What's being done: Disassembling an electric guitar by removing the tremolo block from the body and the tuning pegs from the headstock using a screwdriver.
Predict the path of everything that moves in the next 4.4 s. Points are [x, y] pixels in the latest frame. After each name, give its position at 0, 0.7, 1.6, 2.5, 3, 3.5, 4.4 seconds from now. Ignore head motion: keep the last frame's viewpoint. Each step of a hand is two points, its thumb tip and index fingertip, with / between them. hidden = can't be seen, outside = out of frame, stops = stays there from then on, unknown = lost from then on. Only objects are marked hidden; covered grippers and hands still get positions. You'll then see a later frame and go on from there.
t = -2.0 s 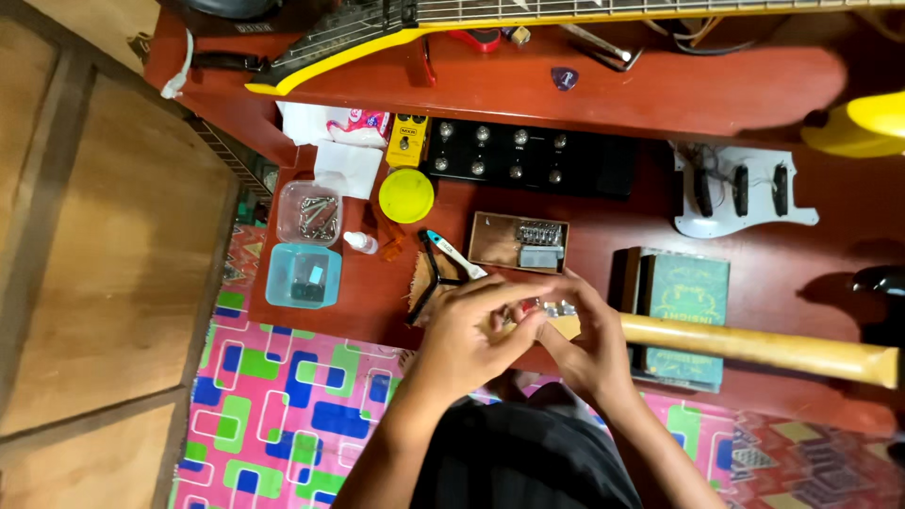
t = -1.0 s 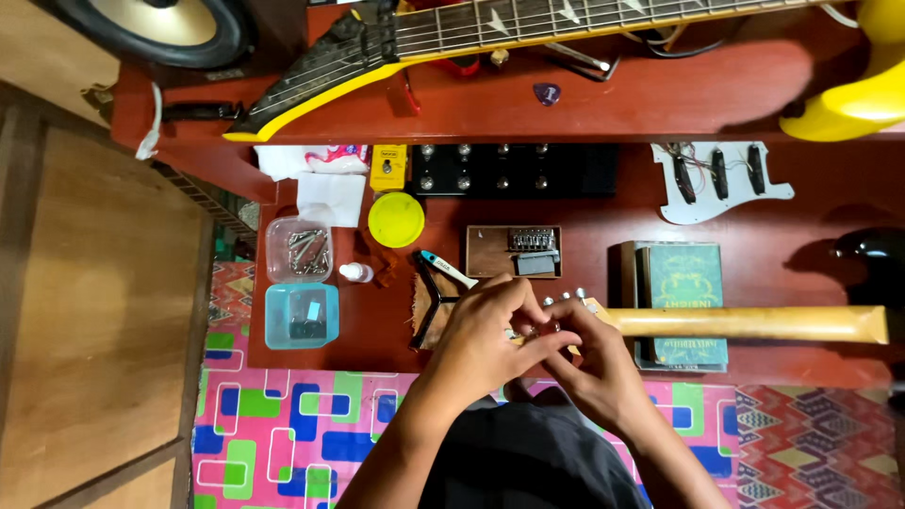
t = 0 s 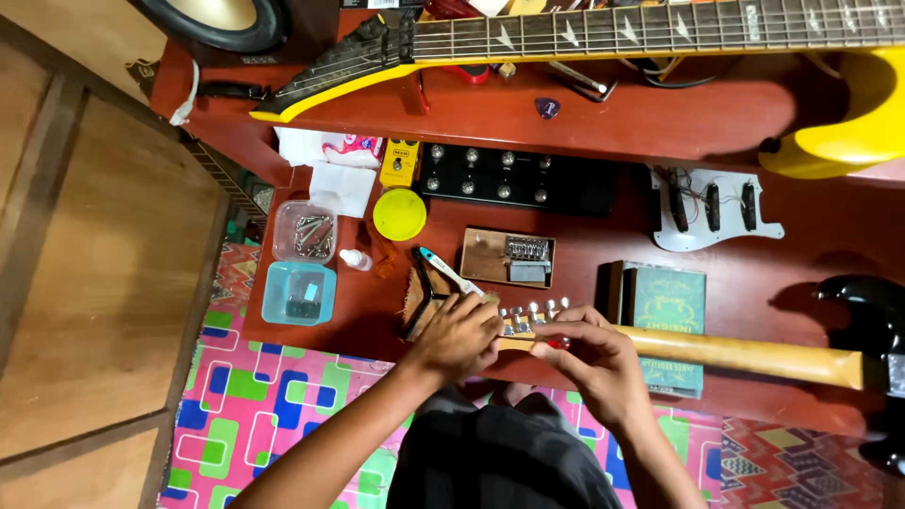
red-handled screwdriver: [552, 335] [547, 323] [579, 331] [603, 347] [614, 335] [606, 327] [607, 328]
left hand: [501, 339]/[496, 327] [498, 343]/[499, 327] [488, 333]/[505, 329] [485, 331]/[493, 331] [483, 329]/[496, 326] [492, 326]/[492, 338] [482, 335]/[497, 332]
right hand: [533, 354]/[530, 338] [552, 332]/[540, 313] [587, 340]/[590, 314] [616, 352]/[618, 324] [626, 339]/[629, 311] [613, 329]/[616, 305] [617, 326]/[619, 300]

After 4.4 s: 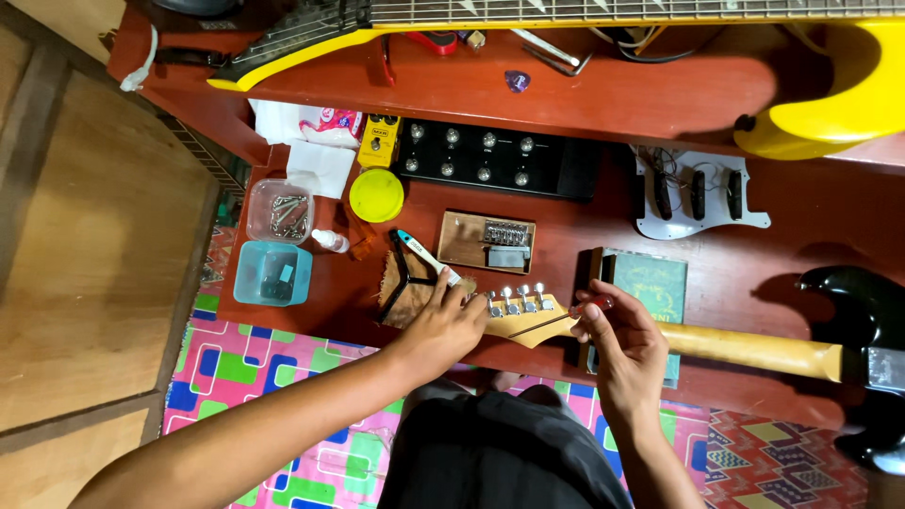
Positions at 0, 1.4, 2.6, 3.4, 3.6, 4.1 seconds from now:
sunburst electric guitar with black back: [738, 348] [738, 348] [715, 327] [769, 364] [815, 378] [804, 359]
red-handled screwdriver: [580, 312] [355, 335] [722, 375] [782, 374] [794, 386] [737, 352]
left hand: [458, 318]/[473, 316] [264, 274]/[258, 280] [706, 372]/[724, 364] [772, 387]/[779, 353] [790, 392]/[785, 378] [770, 363]/[718, 350]
right hand: [589, 310]/[593, 284] [359, 327]/[376, 305] [776, 479]/[826, 421] outside outside outside

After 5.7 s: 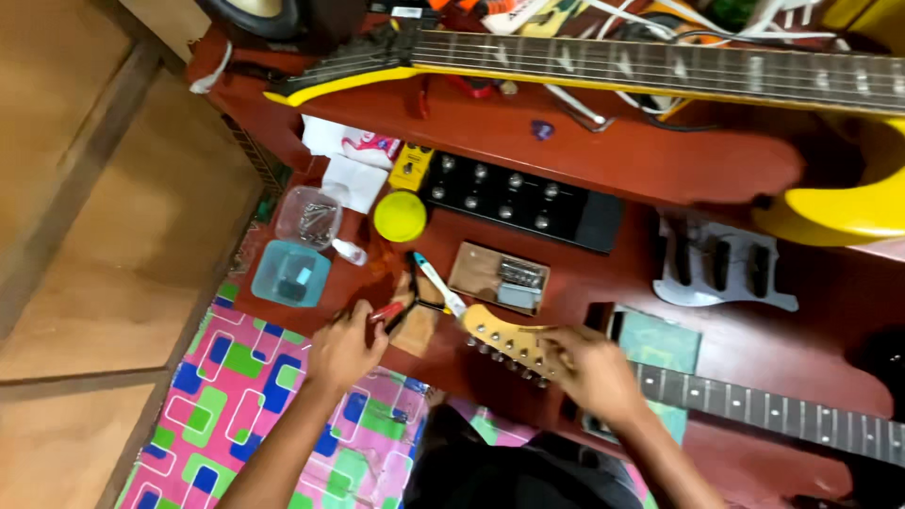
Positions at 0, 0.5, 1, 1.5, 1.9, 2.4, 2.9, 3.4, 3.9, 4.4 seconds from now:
red-handled screwdriver: [382, 315] [386, 280] [386, 284] [380, 290] stops
black Y-shaped socket wrench: [417, 300] [413, 301] [409, 303] [539, 354] [606, 365] [576, 363] [571, 376] [575, 378] [567, 372] [559, 365]
left hand: [381, 335]/[369, 326] [377, 295]/[377, 283] [381, 292]/[379, 283] [393, 314]/[393, 299] [484, 349]/[504, 349] [540, 401]/[539, 394] [533, 422]/[550, 401] [576, 278]/[583, 326] [593, 484]/[599, 477] [594, 405]/[603, 388]
right hand: [551, 347]/[545, 335] [406, 294]/[428, 285] [408, 285]/[430, 310] [559, 329]/[530, 341] [625, 359]/[600, 369] [593, 355]/[581, 368] [560, 377]/[558, 396] [584, 386]/[582, 401] [560, 303]/[559, 299] [626, 400]/[595, 425]

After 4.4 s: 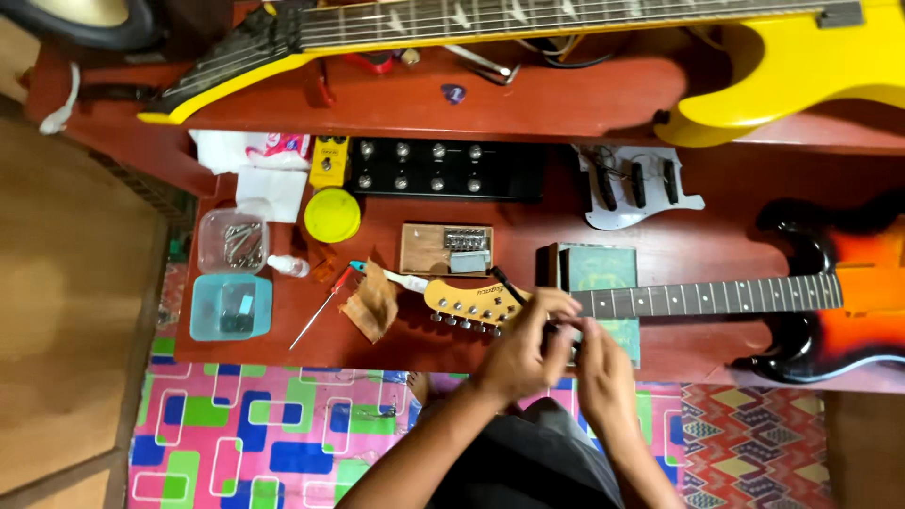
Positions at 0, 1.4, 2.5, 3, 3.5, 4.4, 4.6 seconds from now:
black Y-shaped socket wrench: [530, 308] [520, 310] [411, 306] [369, 314] [375, 303] stops
left hand: [571, 332]/[575, 316] [512, 299]/[497, 292] [413, 312]/[416, 305] [368, 315]/[361, 308] [380, 308]/[378, 314] [514, 331]/[513, 332] [510, 332]/[510, 331]
right hand: [595, 320]/[574, 352] [572, 319]/[556, 326] [559, 352]/[547, 333] [541, 338]/[536, 319] [509, 336]/[518, 329] [521, 330]/[523, 322] [522, 334]/[518, 324]

